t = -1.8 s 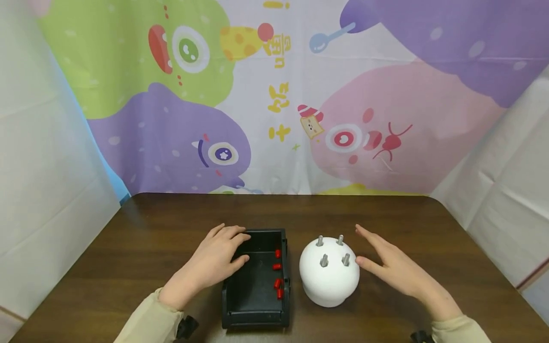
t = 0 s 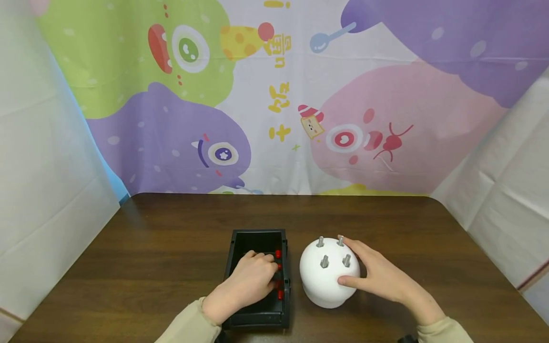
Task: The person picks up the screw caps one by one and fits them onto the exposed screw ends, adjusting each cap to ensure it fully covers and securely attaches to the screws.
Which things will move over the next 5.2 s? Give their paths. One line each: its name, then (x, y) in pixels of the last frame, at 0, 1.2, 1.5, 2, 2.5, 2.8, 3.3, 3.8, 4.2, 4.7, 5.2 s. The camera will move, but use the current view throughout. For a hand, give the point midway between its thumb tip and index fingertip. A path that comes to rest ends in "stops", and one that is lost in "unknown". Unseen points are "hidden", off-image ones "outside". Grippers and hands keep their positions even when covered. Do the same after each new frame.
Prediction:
small red screw cap: (279, 284) hidden hidden hidden (274, 269) (274, 263) (281, 255) (290, 246) (295, 242) (300, 239) (304, 236)
left hand: (273, 274) (271, 276) (272, 272) (270, 270) (272, 265) (272, 260) (277, 253) (288, 245) (293, 240) (297, 238) (302, 235)

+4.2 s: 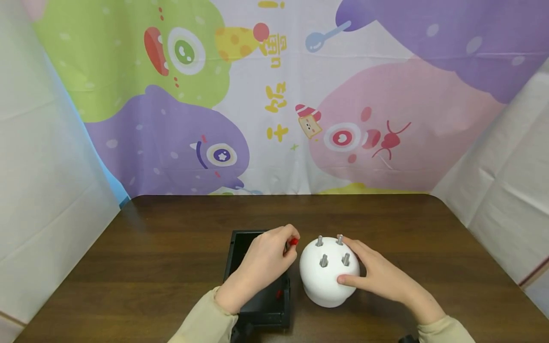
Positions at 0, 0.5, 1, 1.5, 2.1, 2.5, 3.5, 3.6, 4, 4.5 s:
small red screw cap: (293, 242) (298, 238) (302, 236) (306, 235) (313, 235) (315, 234) (324, 232) (326, 233) (332, 234) (334, 234)
left hand: (292, 240) (295, 237) (300, 235) (304, 234) (307, 233) (310, 232) (319, 230) (320, 231) (324, 230) (326, 231)

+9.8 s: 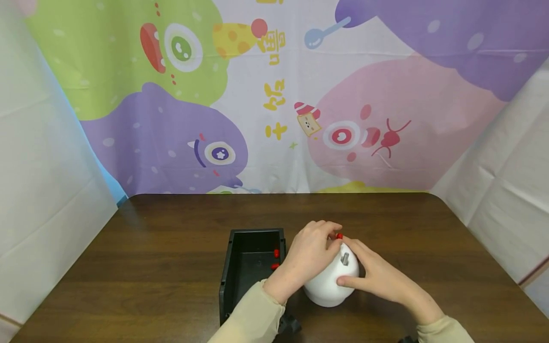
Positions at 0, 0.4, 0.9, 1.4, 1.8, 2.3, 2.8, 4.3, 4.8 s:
left hand: (334, 231) (332, 233) (330, 235) (327, 238) (325, 241) (321, 239) (307, 231) (281, 225) (283, 228)

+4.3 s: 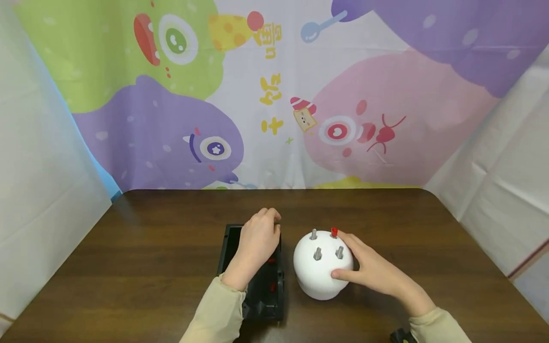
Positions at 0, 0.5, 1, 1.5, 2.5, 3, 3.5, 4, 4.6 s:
left hand: (277, 221) (279, 223) (275, 226) (268, 234) (269, 247) (268, 256) stops

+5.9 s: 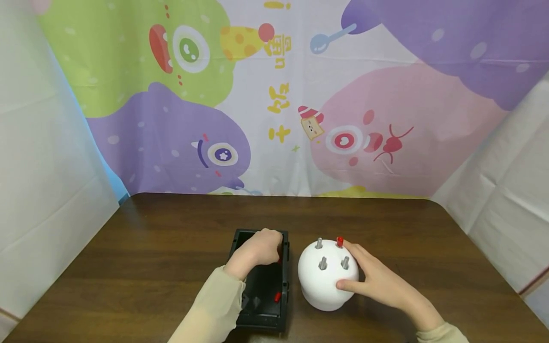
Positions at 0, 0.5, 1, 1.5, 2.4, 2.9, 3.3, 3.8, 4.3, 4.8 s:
small red screw cap: hidden (275, 248) (276, 244) (277, 243) (284, 232) (292, 227) (297, 225) (306, 223) (312, 229) (317, 235)
left hand: (274, 251) (272, 246) (274, 239) (274, 238) (283, 228) (292, 225) (295, 223) (303, 220) (310, 227) (314, 230)

